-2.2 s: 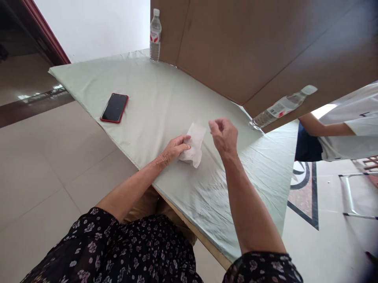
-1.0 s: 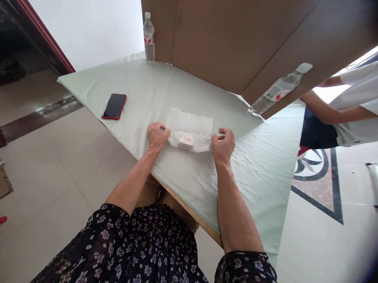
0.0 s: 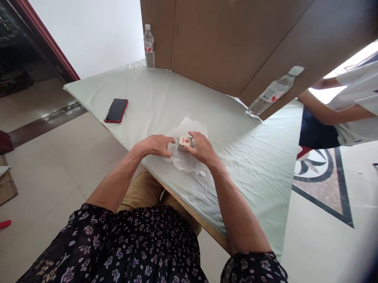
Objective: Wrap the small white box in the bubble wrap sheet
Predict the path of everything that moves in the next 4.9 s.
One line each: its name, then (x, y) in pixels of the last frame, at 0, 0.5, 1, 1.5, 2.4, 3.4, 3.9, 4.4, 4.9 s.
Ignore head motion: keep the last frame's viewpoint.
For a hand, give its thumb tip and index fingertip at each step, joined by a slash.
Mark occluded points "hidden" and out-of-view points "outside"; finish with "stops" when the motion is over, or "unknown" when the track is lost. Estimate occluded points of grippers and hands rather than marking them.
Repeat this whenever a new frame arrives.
bubble wrap sheet: (189, 149) (187, 147) (187, 145) (186, 147) (186, 149) (187, 137) (186, 140) (185, 140) (180, 138)
small white box: (185, 143) (226, 148) (226, 148) (225, 149) (185, 145) (185, 145) (184, 149) (181, 151) hidden
left hand: (169, 154)/(176, 144) (170, 155)/(174, 145) (176, 157)/(175, 136) (178, 160)/(174, 137) (173, 163)/(172, 140) (180, 146)/(181, 138) (182, 143)/(178, 145) (181, 145)/(177, 146) (165, 143)/(163, 139)
right hand: (186, 146)/(185, 136) (223, 146)/(231, 138) (186, 156)/(190, 144) (222, 148)/(231, 139) (184, 150)/(187, 138) (192, 142)/(193, 143) (190, 146)/(192, 147) (186, 150)/(183, 149) (179, 153)/(178, 149)

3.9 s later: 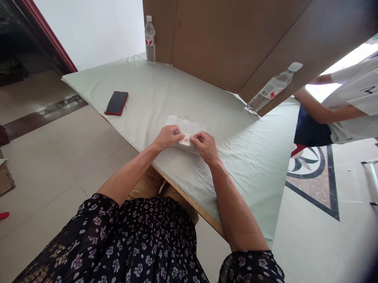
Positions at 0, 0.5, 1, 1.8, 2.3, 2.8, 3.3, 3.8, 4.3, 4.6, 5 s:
bubble wrap sheet: (187, 133) (186, 132) (181, 131) (181, 131) (187, 137) (193, 135) (194, 137) (189, 132) stops
left hand: (183, 135)/(179, 137) (182, 137)/(178, 138) (166, 135)/(164, 131) (177, 135)/(174, 134) (181, 141)/(184, 143) (182, 141)/(185, 140) (184, 142)/(185, 142) (185, 142)/(186, 143) (183, 141)/(185, 132) (181, 142)/(185, 129) (181, 143)/(191, 133)
right hand: (191, 138)/(192, 140) (187, 142)/(184, 141) (180, 145)/(179, 141) (180, 145)/(179, 140) (196, 140)/(194, 138) (198, 141)/(209, 137) (196, 140)/(205, 136) (187, 136)/(194, 128) (192, 139)/(190, 126) (195, 133)/(196, 132) (186, 126)/(191, 128)

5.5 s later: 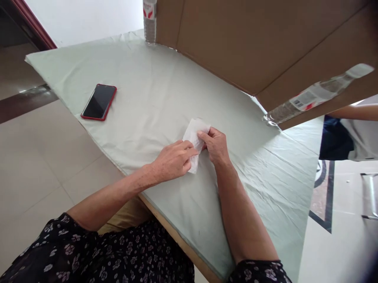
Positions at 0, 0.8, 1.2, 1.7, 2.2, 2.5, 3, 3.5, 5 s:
bubble wrap sheet: (195, 141) (196, 141) (193, 155) (186, 162) (189, 163) (192, 163) (190, 159) (189, 158) (185, 155)
small white box: hidden hidden hidden hidden hidden hidden (190, 165) (187, 163) (185, 155)
left hand: (184, 157)/(195, 156) (184, 157)/(192, 152) (186, 156)/(191, 143) (184, 159)/(185, 155) (178, 168)/(190, 154) (185, 163)/(189, 152) (189, 164)/(193, 154) (186, 162)/(193, 141) (183, 142)/(187, 139)
right hand: (199, 131)/(200, 134) (197, 137)/(197, 140) (193, 156)/(190, 155) (186, 170)/(184, 162) (192, 168)/(188, 162) (187, 172)/(191, 156) (185, 167)/(191, 151) (194, 142)/(192, 145) (181, 164)/(191, 137)

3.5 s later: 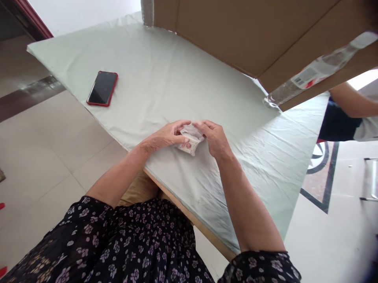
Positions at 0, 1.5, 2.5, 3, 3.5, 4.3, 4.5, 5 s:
bubble wrap sheet: (191, 138) (188, 135) (192, 133) (192, 133) (194, 132) (200, 128) (198, 130) (195, 132)
small white box: (190, 142) (188, 136) (192, 133) (192, 133) (193, 131) hidden hidden hidden
left hand: (189, 140)/(195, 123) (185, 124)/(189, 121) (161, 139)/(155, 123) (165, 145)/(162, 131) (192, 139)/(195, 114) (202, 137)/(201, 110) (200, 130)/(200, 115) (191, 118)/(196, 117)
right hand: (196, 122)/(194, 126) (184, 144)/(193, 119) (233, 142)/(239, 136) (281, 163)/(278, 160) (200, 129)/(198, 126) (212, 100)/(208, 104) (215, 91)/(212, 95) (196, 123)/(203, 127)

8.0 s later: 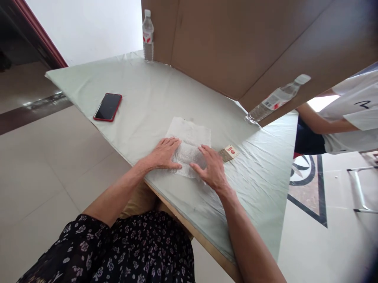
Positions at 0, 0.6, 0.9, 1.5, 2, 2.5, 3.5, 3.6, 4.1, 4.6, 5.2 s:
bubble wrap sheet: (187, 146) (188, 147) (190, 148) (190, 149) (188, 147) (188, 147) (192, 145) (192, 144) (193, 138) (193, 138) (194, 143)
small white box: (228, 153) (228, 153) (228, 153) (228, 152) (188, 148) (190, 147) (189, 147) (190, 147) (190, 147) (190, 150) (189, 153)
left hand: (180, 165)/(182, 141) (181, 158)/(180, 136) (179, 159)/(180, 135) (177, 158)/(177, 135) (177, 159)/(179, 136) (176, 155)/(178, 135) (177, 155)/(180, 156) (180, 150)/(181, 152) (185, 146)/(184, 144) (188, 145)/(185, 147) (186, 148)/(184, 149)
right hand: (194, 161)/(198, 148) (188, 166)/(194, 150) (198, 170)/(201, 159) (222, 155)/(228, 145) (187, 154)/(186, 141) (188, 153)/(187, 140) (194, 151)/(194, 137) (201, 148)/(197, 137) (194, 145)/(197, 149) (193, 148)/(197, 153) (204, 147)/(203, 145)

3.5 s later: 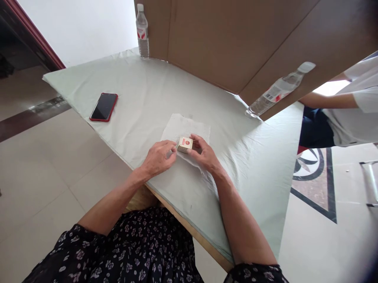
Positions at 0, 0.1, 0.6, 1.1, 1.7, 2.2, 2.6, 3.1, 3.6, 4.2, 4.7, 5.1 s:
bubble wrap sheet: (187, 143) (187, 142) (189, 135) (188, 136) (190, 140) (185, 137) (184, 137) (183, 137) (187, 138) (190, 138) (195, 144) (195, 144)
left hand: (173, 154)/(175, 155) (175, 149)/(177, 150) (180, 144)/(179, 142) (183, 143)/(180, 145) (182, 146)/(180, 147) (171, 143)/(172, 138) (166, 142)/(162, 136) (165, 144)/(159, 140) (170, 143)/(165, 145) (178, 144)/(178, 145) (183, 149)/(185, 152) (185, 149)/(186, 150)
right hand: (190, 149)/(190, 135) (196, 145)/(193, 135) (190, 143)/(192, 147) (189, 146)/(193, 150) (199, 144)/(198, 143) (185, 153)/(180, 149) (182, 152)/(179, 150) (182, 152)/(179, 150) (183, 151)/(179, 151) (186, 155)/(183, 153) (210, 151)/(209, 147) (197, 149)/(209, 142)

